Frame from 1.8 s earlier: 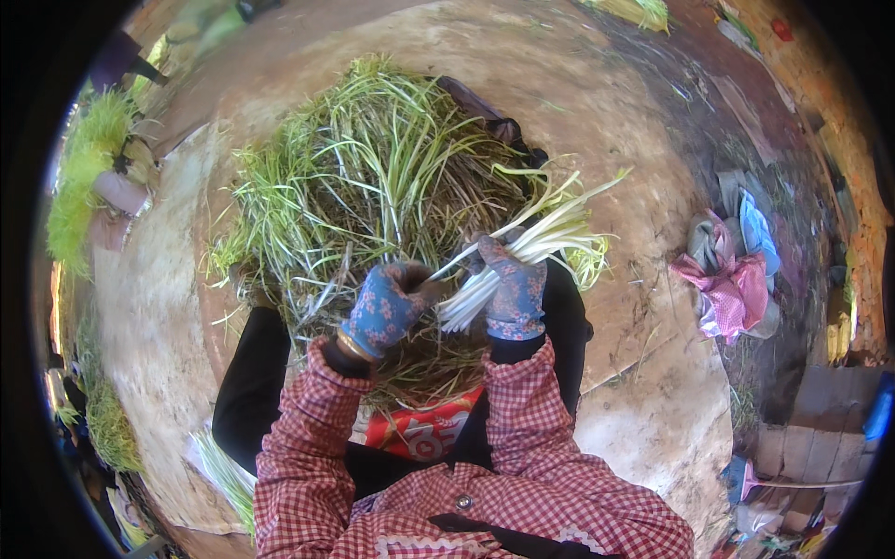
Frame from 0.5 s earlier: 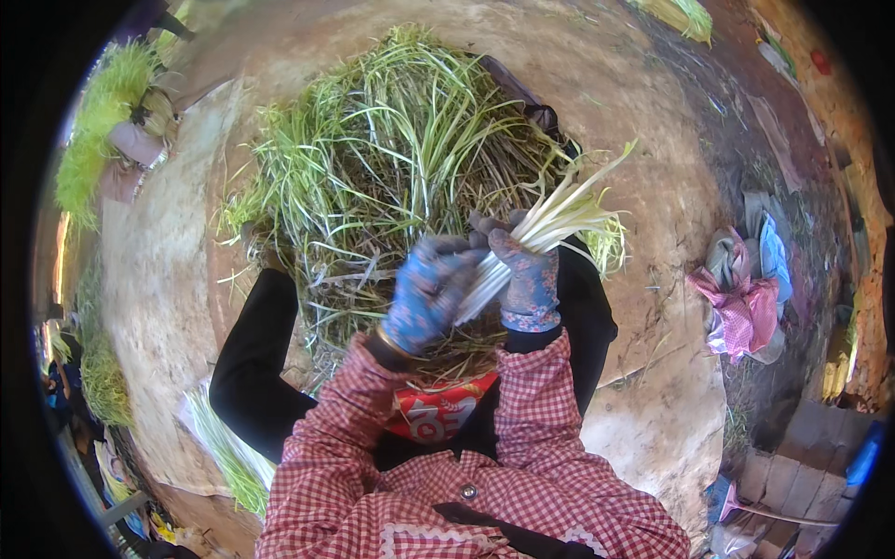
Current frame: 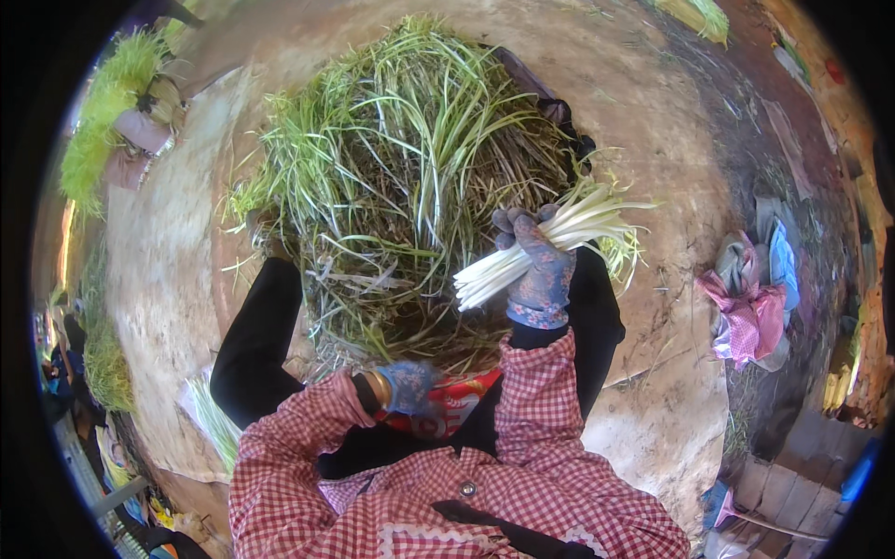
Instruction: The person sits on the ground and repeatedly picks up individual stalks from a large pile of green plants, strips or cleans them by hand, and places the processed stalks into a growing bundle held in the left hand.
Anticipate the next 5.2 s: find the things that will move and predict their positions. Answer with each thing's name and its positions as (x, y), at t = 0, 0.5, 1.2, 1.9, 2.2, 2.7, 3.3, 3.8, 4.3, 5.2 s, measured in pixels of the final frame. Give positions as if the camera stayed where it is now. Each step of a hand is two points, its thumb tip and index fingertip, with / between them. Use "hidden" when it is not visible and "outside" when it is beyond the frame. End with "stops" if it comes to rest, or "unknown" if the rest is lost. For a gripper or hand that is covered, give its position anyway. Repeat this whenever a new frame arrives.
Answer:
bundle of pale peeled stalks: (543, 243) (550, 248) (532, 233) (554, 239) (527, 230) (530, 228) (559, 248) (544, 244) (522, 237) (541, 235)
pale green stalk: hidden hidden (452, 189) (509, 230) (486, 225) (494, 212) (513, 227) (506, 217) hidden hidden
left hand: (426, 381)/(437, 354) (420, 230)/(413, 225) (434, 258)/(429, 250) (295, 263)/(290, 247) (405, 218)/(403, 202) (468, 212)/(468, 205) (248, 251)/(245, 250) (418, 263)/(422, 246) (418, 228)/(420, 222) (413, 235)/(412, 220)
right hand: (523, 223)/(547, 214) (531, 224)/(555, 213) (483, 239)/(500, 219) (519, 228)/(533, 217) (485, 234)/(496, 221) (491, 228)/(488, 221) (551, 217)/(562, 212) (539, 217)/(549, 209) (487, 231)/(504, 217) (503, 230)/(520, 215)

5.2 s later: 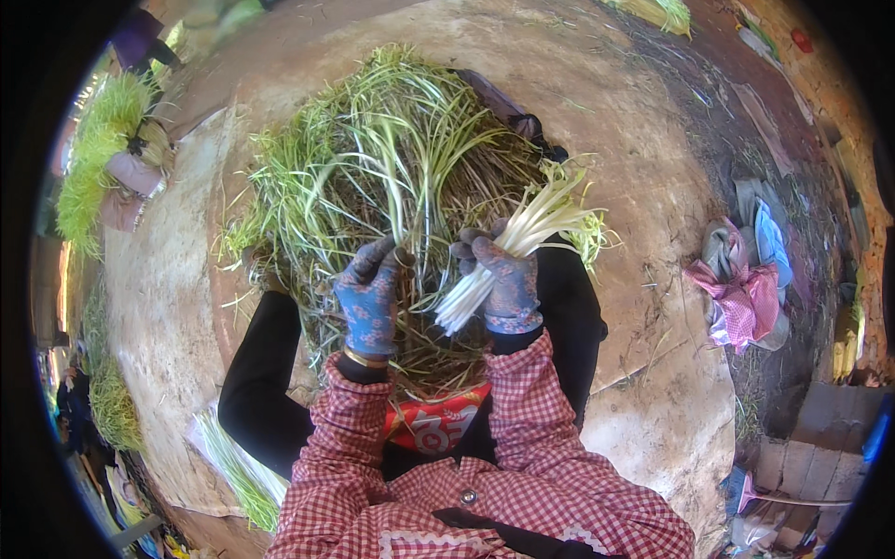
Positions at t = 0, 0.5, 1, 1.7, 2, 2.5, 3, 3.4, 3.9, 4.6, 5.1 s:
bundle of pale peeled stalks: (512, 243) (520, 241) (524, 242) (528, 257) (538, 265) (524, 261) (514, 240) (500, 235) (510, 238) (520, 236) (500, 243)
pale green stalk: (394, 203) (483, 232) (488, 228) (498, 240) (495, 245) (504, 240) hidden hidden hidden hidden hidden
pale green stalk: hidden hidden hidden hidden hidden hidden hidden hidden (311, 152) (429, 188) (467, 235)
left hand: (394, 256)/(392, 243) (418, 305)/(423, 297) (351, 292)/(348, 270) (426, 298)/(425, 293) (299, 281)/(305, 274) (412, 302)/(408, 260) (466, 273)/(462, 250) (393, 236)/(391, 231) (319, 215)/(317, 199) (398, 262)/(397, 249) (445, 270)/(451, 254)
right hand: (476, 242)/(491, 227) (480, 238)/(495, 231) (485, 233)/(500, 221) (498, 241)/(506, 230) (557, 229)/(563, 222) (528, 229)/(540, 219) (478, 240)/(493, 219) (455, 244)/(471, 230) (467, 242)/(484, 228) (475, 235)/(486, 225) (465, 243)/(473, 237)

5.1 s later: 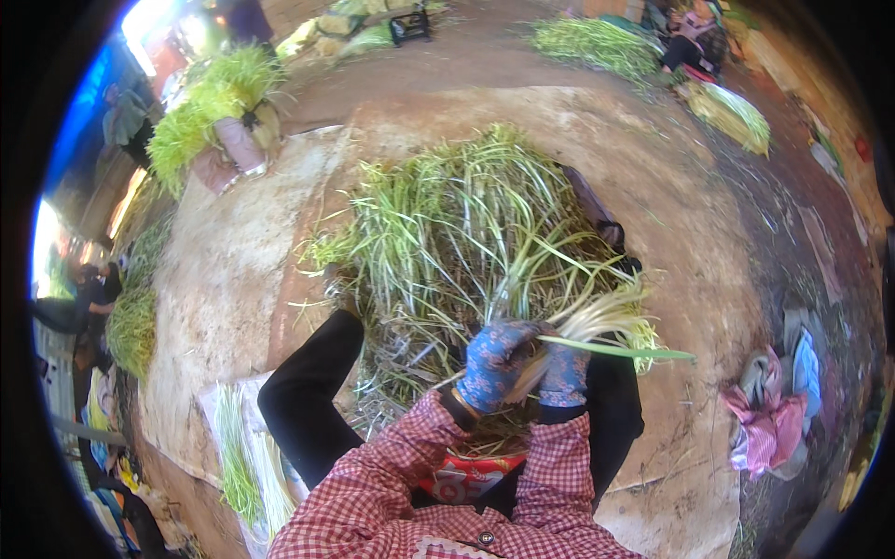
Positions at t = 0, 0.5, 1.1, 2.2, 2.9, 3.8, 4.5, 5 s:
bundle of pale peeled stalks: (571, 335) (584, 351) (581, 343) (575, 338) (581, 354) (590, 353) (578, 340) (581, 334)
pale green stalk: (548, 321) (532, 352) (559, 327) hidden hidden hidden hidden hidden
pale green stalk: hidden hidden hidden (534, 283) (539, 341) (547, 338) (541, 329) hidden
left hand: (526, 346)/(536, 334) (417, 424)/(428, 419) (526, 351)/(527, 313) (502, 326)/(497, 318) (458, 390)/(458, 380) (434, 402)/(435, 380) (440, 357)/(440, 327) (535, 358)/(541, 345)
right hand: (542, 327)/(549, 324) (584, 322)/(590, 315) (563, 323)/(573, 316) (547, 323)/(557, 322) (575, 324)/(585, 316) (590, 324)/(585, 321) (564, 322)/(575, 314) (552, 331)/(570, 313)

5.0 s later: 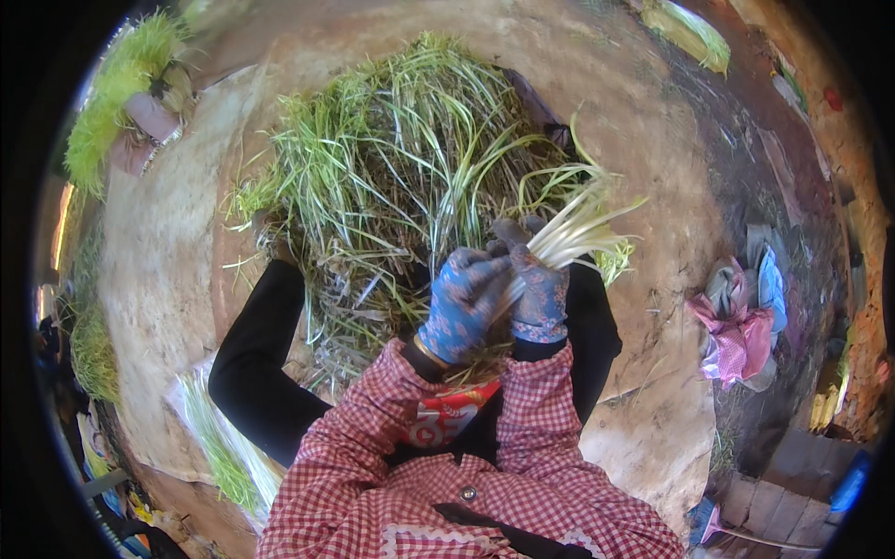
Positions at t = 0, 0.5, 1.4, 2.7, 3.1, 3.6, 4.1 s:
bundle of pale peeled stalks: (545, 249) (570, 274) (516, 247) (575, 277) (566, 269) (561, 269) (556, 266)
pale green stalk: hidden hidden (477, 226) (530, 267) (525, 260) (526, 261) (522, 270)
left hand: (495, 280)/(501, 265) (433, 253)/(425, 247) (447, 287)/(454, 282) (262, 233)/(259, 225) (438, 283)/(437, 234) (459, 305)/(462, 301) (444, 303)/(447, 301)
right hand: (512, 248)/(529, 224) (545, 282)/(563, 251) (474, 255)/(475, 252) (594, 246)/(590, 240) (575, 240)/(573, 237) (564, 239)/(561, 233) (553, 243)/(547, 235)

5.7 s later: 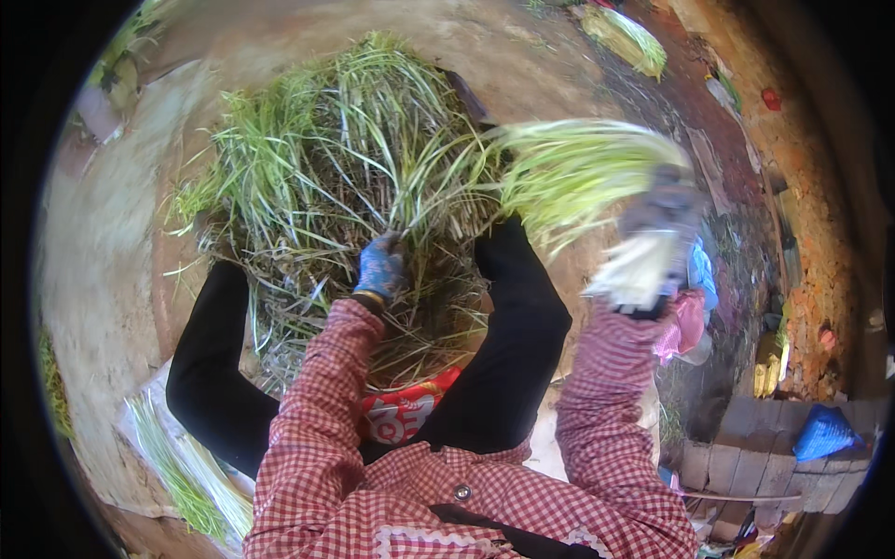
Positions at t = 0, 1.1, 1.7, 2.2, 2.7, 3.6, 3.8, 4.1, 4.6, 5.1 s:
bundle of pale peeled stalks: (650, 210) (511, 241) (503, 251) (501, 251) (515, 247) (516, 251) (524, 265) (528, 268) (513, 268) (493, 248)
pale green stalk: (408, 196) (491, 218) (464, 238) (468, 236) (487, 230) (487, 227) (491, 241) (492, 245) (497, 247) hidden
left hand: (401, 243)/(400, 236) (452, 258)/(465, 251) (339, 337)/(344, 335) (295, 306)/(295, 300) (276, 219)/(285, 197) (448, 225)/(449, 231) (359, 273)/(352, 276) (222, 271)/(219, 253) (428, 294)/(427, 279) (404, 232)/(402, 229)
right hand: (707, 192)/(678, 168) (483, 238)/(479, 237) (477, 235)/(484, 233) (482, 232)/(490, 225) (494, 234)/(507, 230) (488, 234)/(502, 230) (530, 237)/(531, 233) (554, 241)/(560, 240) (533, 236)/(528, 228) (470, 235)/(472, 225)

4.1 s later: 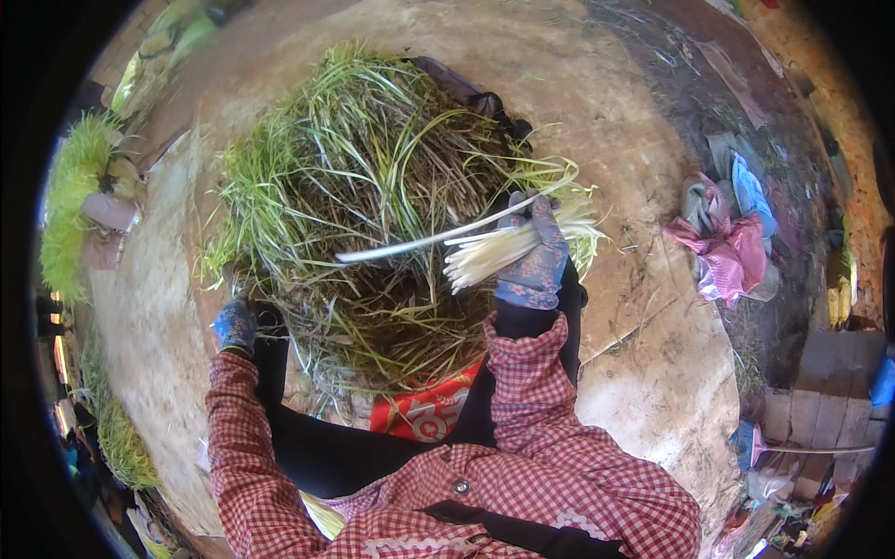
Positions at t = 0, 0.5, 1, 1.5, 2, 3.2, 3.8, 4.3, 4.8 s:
bundle of pale peeled stalks: (517, 240) (496, 246) (473, 229) (466, 226) (469, 226) (494, 225) (499, 229) (509, 239) (478, 240)
pale green stalk: hidden hidden hidden (334, 195) (364, 192) (418, 232) (456, 220) (451, 238) (434, 214)
left hand: (251, 313)/(245, 298) (418, 294)/(419, 277) (387, 236)/(387, 233) (332, 250)/(327, 232) (352, 256)/(344, 246) (151, 384)/(150, 388) (372, 265)/(379, 270) (278, 273)/(260, 250) (388, 262)/(390, 248)
right hand: (537, 203)/(549, 199) (507, 205)/(503, 197) (442, 222)/(445, 211) (435, 223)/(437, 211) (438, 225)/(438, 216) (470, 207)/(465, 208) (486, 201)/(483, 196) (521, 203)/(516, 193) (469, 208)/(481, 193)

